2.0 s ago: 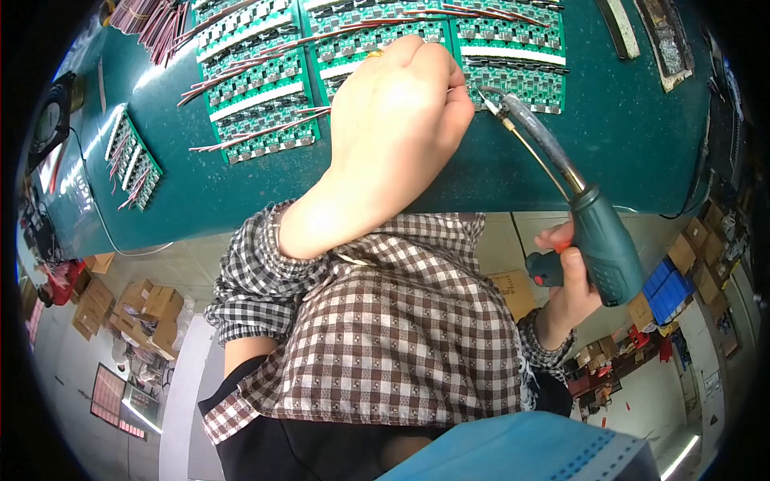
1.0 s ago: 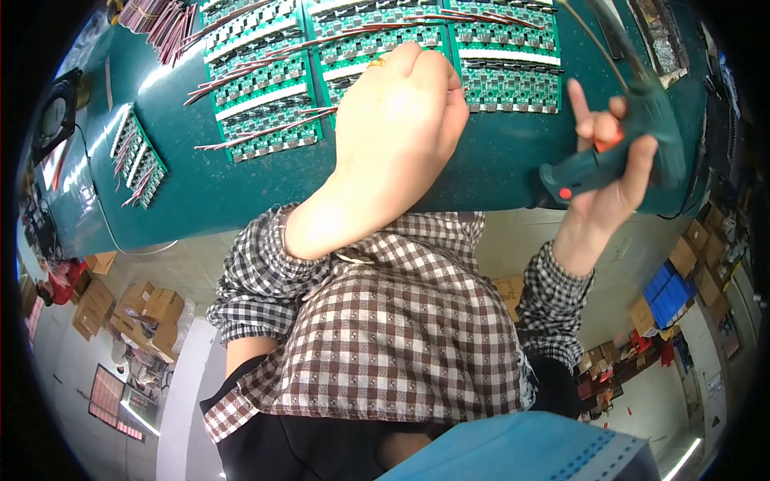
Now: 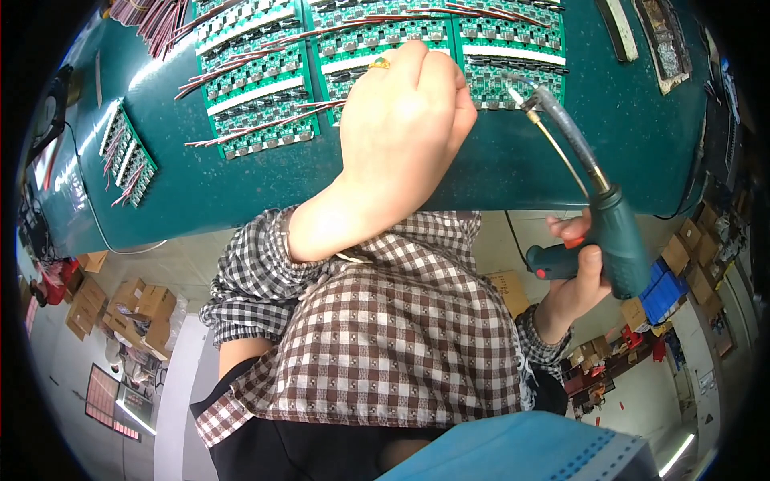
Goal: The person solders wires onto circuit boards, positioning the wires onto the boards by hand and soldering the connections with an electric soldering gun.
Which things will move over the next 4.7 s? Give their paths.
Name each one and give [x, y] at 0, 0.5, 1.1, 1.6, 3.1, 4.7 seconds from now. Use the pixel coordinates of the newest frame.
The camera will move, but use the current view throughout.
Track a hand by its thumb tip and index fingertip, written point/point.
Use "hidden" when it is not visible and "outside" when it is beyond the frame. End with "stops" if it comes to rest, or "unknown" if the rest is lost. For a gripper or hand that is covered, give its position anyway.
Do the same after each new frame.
green electric soldering gun: [612, 219] [596, 221] [590, 217] [588, 216] [597, 220] [605, 217]
right hand: [590, 247]/[592, 201] [573, 249]/[580, 210] [562, 247]/[570, 210] [561, 245]/[569, 207] [572, 248]/[581, 208] [576, 247]/[587, 210]

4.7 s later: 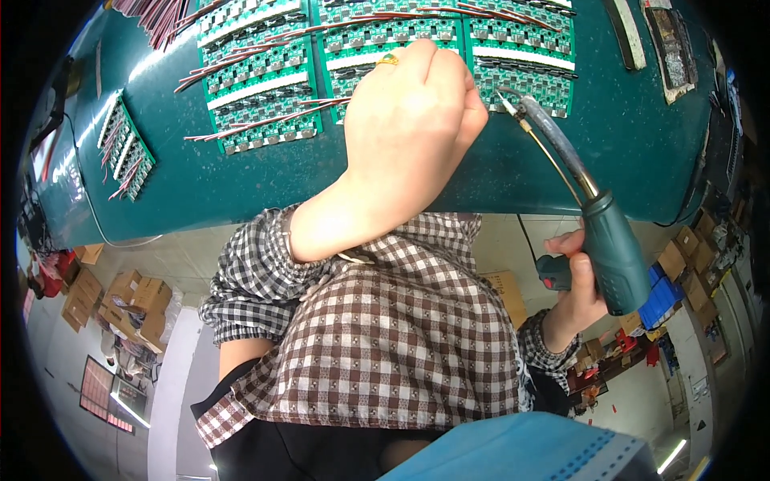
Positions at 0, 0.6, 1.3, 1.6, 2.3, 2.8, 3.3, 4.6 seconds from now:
green electric soldering gun: [608, 225] [631, 219] [649, 204] [659, 191] [646, 119] [646, 122] [649, 141] [713, 192]
right hand: [578, 253]/[589, 217] [614, 248]/[608, 207] [639, 232]/[624, 192] [652, 218]/[629, 176] [658, 154]/[616, 109] [656, 158]/[617, 114] [653, 178]/[616, 128] [702, 204]/[702, 189]

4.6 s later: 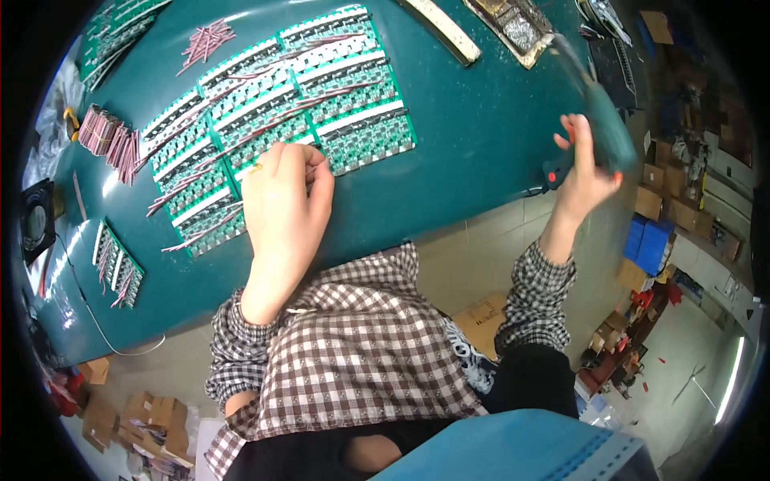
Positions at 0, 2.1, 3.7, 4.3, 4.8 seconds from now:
green electric soldering gun: [604, 120] [482, 229] [526, 190] [489, 103] [486, 104]
left hand: [320, 168]/[316, 168] [331, 172]/[326, 169] [328, 171]/[324, 169] [331, 196]/[337, 170] [331, 202]/[342, 172]
right hand: [598, 138]/[593, 126] [462, 263]/[467, 222] [518, 221]/[499, 192] [511, 125]/[462, 113] [510, 126]/[461, 114]

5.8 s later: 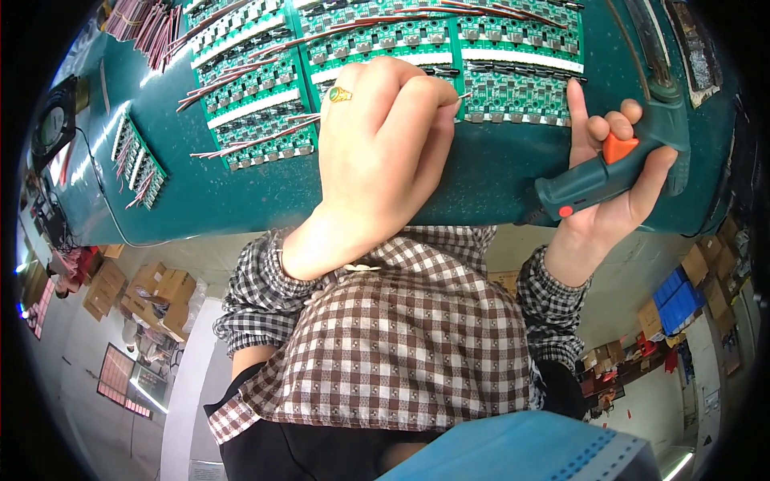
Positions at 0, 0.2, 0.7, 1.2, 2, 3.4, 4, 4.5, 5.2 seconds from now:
green electric soldering gun: [665, 123] [688, 150] [695, 167] [688, 161] hidden hidden hidden hidden hidden
green circuit board panel: [520, 46] [520, 46] [520, 46] [509, 17] [572, 14] hidden [664, 10] [651, 3] hidden
short red and white wire: [457, 99] [488, 127] [582, 243] stops
left hand: [438, 107]/[446, 97] [447, 74]/[452, 48] [503, 12]/outside outside outside unknown
right hand: [677, 170]/[631, 112] [692, 183]/[659, 132] [695, 192]/[675, 148] [690, 184]/[671, 144] unknown

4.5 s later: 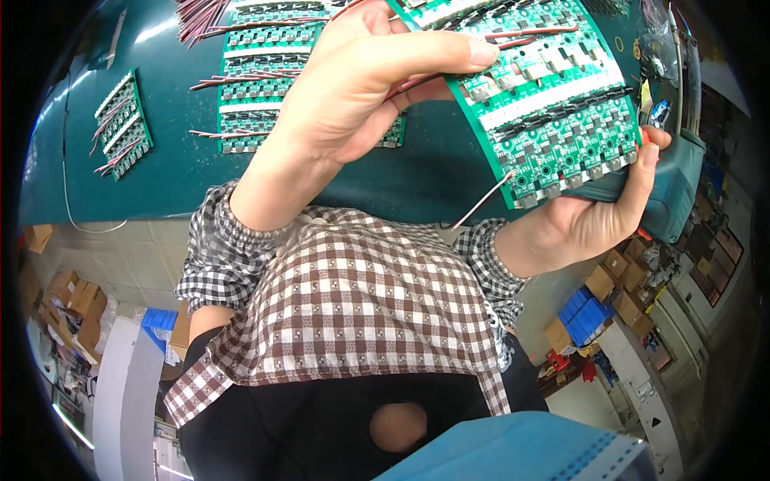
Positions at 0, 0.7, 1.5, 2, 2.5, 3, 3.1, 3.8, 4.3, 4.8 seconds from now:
green electric soldering gun: [681, 166] [676, 168] [670, 171] [661, 176] [614, 206] [570, 173] [555, 157] [556, 176] [576, 185] [575, 182]
green circuit board panel: [539, 82] [529, 79] [532, 85] [531, 93] [469, 99] [455, 94] stops
left hand: [492, 59]/outside [515, 50]/outside [518, 57]/outside [520, 69]/outside [455, 107]/[454, 64] [444, 129]/[469, 89] [441, 157]/[469, 114] [419, 158]/[452, 118] [226, 337]/[271, 346] [208, 392]/[212, 393]

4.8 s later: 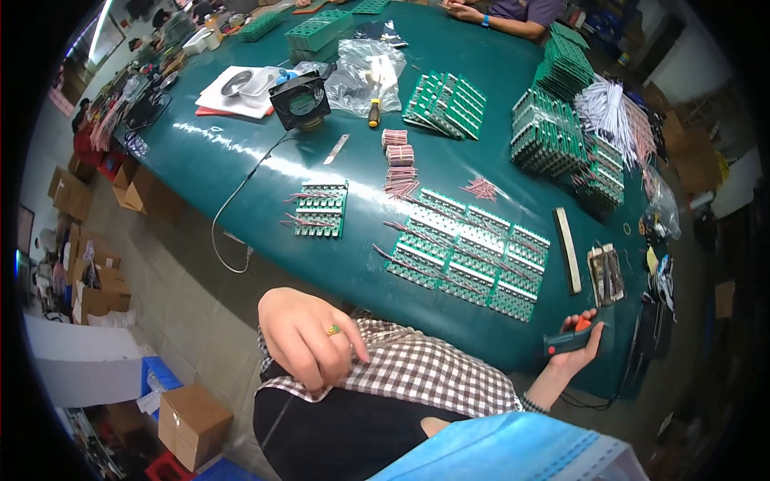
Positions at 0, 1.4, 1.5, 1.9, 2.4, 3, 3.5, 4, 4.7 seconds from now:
green electric soldering gun: [596, 327] [596, 333] [598, 336] [598, 342] [595, 344] [573, 358] [563, 360] [605, 359] [594, 348]
short red and white wire: hidden hidden hidden [471, 184] [478, 231] [485, 297] [487, 296] [483, 300] [482, 300]
left hand: [311, 386]/[315, 388] [469, 187]/[469, 180] [470, 184]/[470, 176] [470, 183]/[458, 179] [487, 211]/[479, 198] [490, 296]/[488, 293] [488, 296]/[487, 292] [487, 302]/[486, 298] [485, 303]/[485, 299]
right hand: [600, 323]/[593, 312] [594, 340]/[585, 329] [594, 345]/[585, 333] [595, 351]/[585, 339] [588, 354]/[580, 343] [571, 370]/[557, 357] [565, 371]/[548, 360] [593, 358]/[606, 352] [595, 359]/[607, 340]

